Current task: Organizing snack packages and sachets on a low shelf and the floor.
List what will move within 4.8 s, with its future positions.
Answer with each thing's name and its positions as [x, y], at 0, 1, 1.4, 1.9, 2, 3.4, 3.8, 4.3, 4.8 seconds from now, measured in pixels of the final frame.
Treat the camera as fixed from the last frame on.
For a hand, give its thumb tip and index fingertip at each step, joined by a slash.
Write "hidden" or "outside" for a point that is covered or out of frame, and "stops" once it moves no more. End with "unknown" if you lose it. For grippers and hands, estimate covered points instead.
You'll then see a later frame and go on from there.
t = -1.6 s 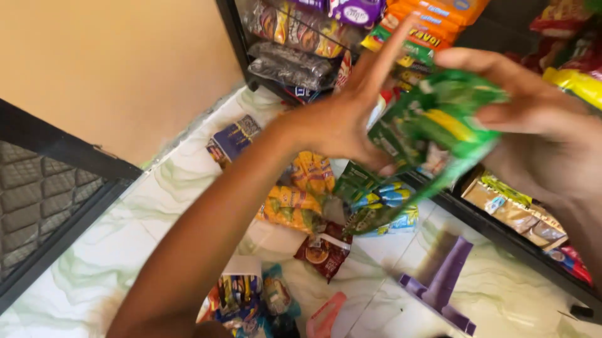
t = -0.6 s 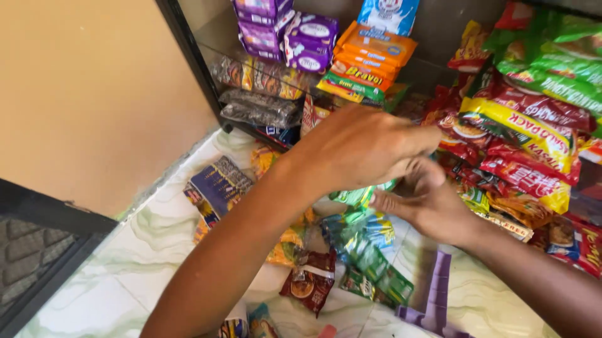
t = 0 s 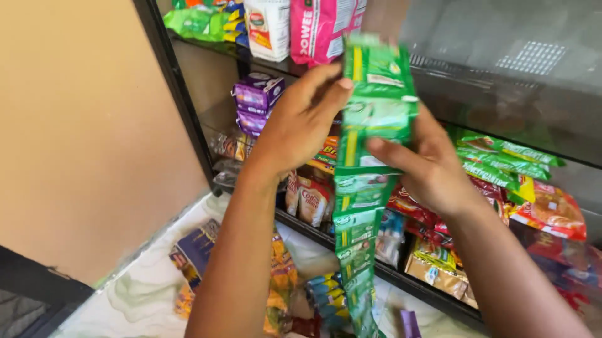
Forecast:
green Milo sachet strip: [365, 178] [376, 162] [366, 155] [358, 166] [360, 167] [364, 159] [360, 159] [373, 162] [379, 169]
left hand: [350, 84]/[355, 70] [379, 116]/[373, 71] [367, 111]/[345, 48] [350, 89]/[355, 58] [358, 91]/[363, 61] [361, 117]/[361, 95] [350, 111]/[354, 94] [362, 129]/[365, 99] [379, 138]/[392, 135]
right hand: [372, 143]/[377, 92] [396, 92]/[387, 69] [411, 94]/[421, 34] [376, 125]/[371, 89] [376, 123]/[373, 89] [384, 116]/[382, 112] [387, 113]/[378, 107] [399, 108]/[397, 99] [424, 92]/[414, 80]

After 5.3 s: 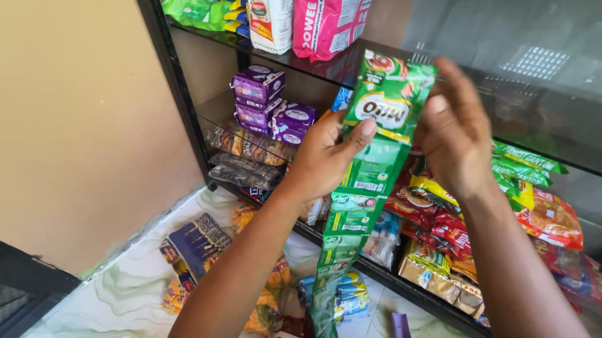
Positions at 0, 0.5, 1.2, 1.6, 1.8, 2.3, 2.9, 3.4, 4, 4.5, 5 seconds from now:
green Milo sachet strip: [372, 169] [361, 164] [360, 165] [381, 176] [383, 186] [380, 187] [369, 171] [361, 169] [366, 170] [386, 181] [376, 182]
left hand: [373, 125]/[383, 124] [360, 114]/[364, 105] [360, 118]/[362, 104] [366, 156]/[384, 132] [374, 156]/[391, 130] [378, 163]/[384, 122] [371, 146]/[365, 94] [361, 135]/[351, 86] [363, 137]/[361, 101] [374, 150]/[392, 137] [378, 163]/[377, 114]
right hand: [428, 109]/[434, 74] [401, 117]/[401, 102] [389, 133]/[382, 110] [413, 115]/[411, 107] [412, 121]/[412, 99] [422, 111]/[409, 107] [423, 109]/[415, 82] [387, 144]/[380, 117] [393, 141]/[391, 120] [425, 126]/[416, 107] [421, 134]/[412, 107]

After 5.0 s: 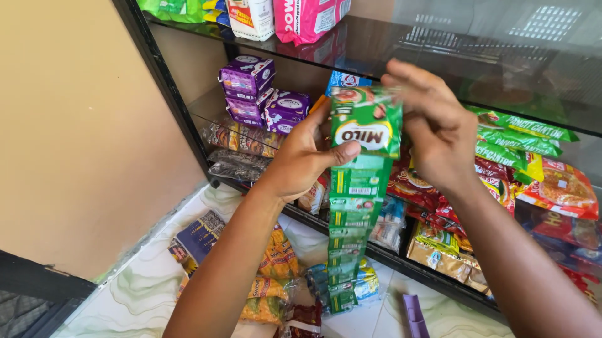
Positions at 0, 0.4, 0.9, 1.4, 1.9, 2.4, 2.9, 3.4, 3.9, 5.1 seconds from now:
green Milo sachet strip: [361, 169] [356, 154] [366, 144] [371, 157] [363, 148] [360, 135] [381, 126] [372, 152] [350, 144] [374, 141]
left hand: [361, 149]/[359, 96] [359, 140]/[327, 61] [352, 149]/[368, 137] [360, 155]/[370, 120] [355, 144]/[353, 93] [356, 155]/[331, 66] [358, 152]/[371, 130] [357, 140]/[373, 117] [355, 148]/[352, 110] [380, 168]/[361, 113]
right hand: [406, 114]/[392, 87] [378, 133]/[373, 102] [383, 124]/[393, 87] [378, 129]/[408, 118] [409, 109]/[407, 84] [396, 144]/[383, 107] [392, 125]/[419, 80] [391, 124]/[405, 129] [400, 134]/[392, 103] [374, 141]/[389, 106]

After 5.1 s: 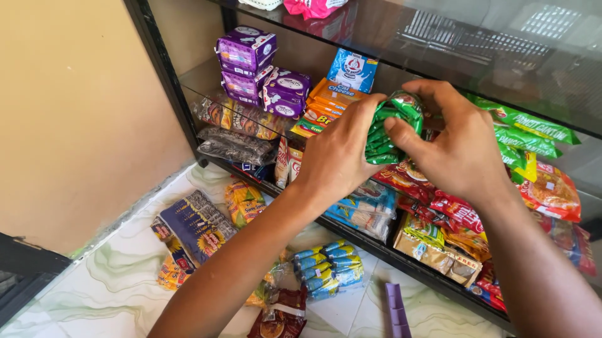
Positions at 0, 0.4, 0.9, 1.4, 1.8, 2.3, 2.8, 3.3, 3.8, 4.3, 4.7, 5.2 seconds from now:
green Milo sachet strip: [390, 127] [373, 120] [381, 115] [391, 130] [389, 130] [391, 115] [389, 107] [399, 99] [373, 118] [357, 120] [363, 139] [363, 143]
left hand: [392, 155]/[380, 96] [394, 143]/[373, 106] [373, 152]/[374, 92] [360, 138]/[387, 130] [368, 145]/[383, 111] [375, 145]/[378, 88] [378, 152]/[349, 67] [368, 129]/[375, 115] [329, 86]/[366, 97] [353, 106]/[349, 87] [370, 131]/[375, 128] [368, 167]/[362, 103]
right hand: [392, 126]/[409, 90] [408, 112]/[425, 74] [387, 151]/[394, 94] [405, 127]/[431, 97] [403, 133]/[418, 106] [449, 110]/[386, 88] [410, 122]/[392, 94] [392, 123]/[428, 64] [401, 128]/[409, 115] [361, 172]/[378, 95] [362, 172]/[363, 106] [363, 186]/[380, 114]

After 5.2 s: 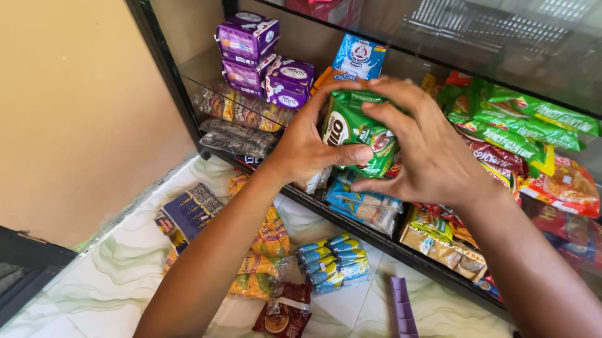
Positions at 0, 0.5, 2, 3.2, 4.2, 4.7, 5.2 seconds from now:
green Milo sachet strip: [359, 131] [369, 112] [366, 127] [354, 136] [366, 127] [331, 145] [326, 151]
left hand: [365, 156]/[359, 89] [371, 166]/[353, 83] [324, 92]/[364, 98] [341, 102]/[330, 100] [353, 138]/[343, 80] [308, 99]/[315, 121] [308, 98]/[326, 111]
right hand: [361, 176]/[375, 99] [407, 145]/[432, 49] [349, 182]/[389, 73] [355, 175]/[374, 95] [385, 135]/[353, 115] [349, 168]/[351, 137] [325, 203]/[346, 169]

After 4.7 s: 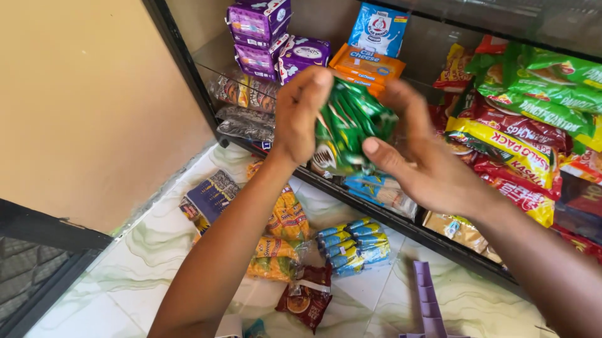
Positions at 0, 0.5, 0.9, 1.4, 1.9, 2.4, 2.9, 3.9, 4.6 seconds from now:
green Milo sachet strip: [348, 127] [342, 133] [340, 139] [331, 142] [334, 144] [340, 140] [357, 163] [380, 160] [363, 144]
left hand: [322, 77]/[330, 101] [322, 76]/[343, 89] [329, 84]/[341, 103] [323, 88]/[343, 91] [326, 90]/[344, 88] [306, 86]/[340, 106] [350, 109]/[362, 123] [368, 127]/[377, 152] [350, 128]/[348, 130]
right hand: [368, 151]/[370, 118] [341, 190]/[364, 152] [339, 192]/[362, 161] [351, 187]/[344, 166] [350, 185]/[354, 165] [351, 178]/[359, 145] [371, 147]/[382, 147] [396, 154]/[393, 146] [379, 171]/[389, 124]

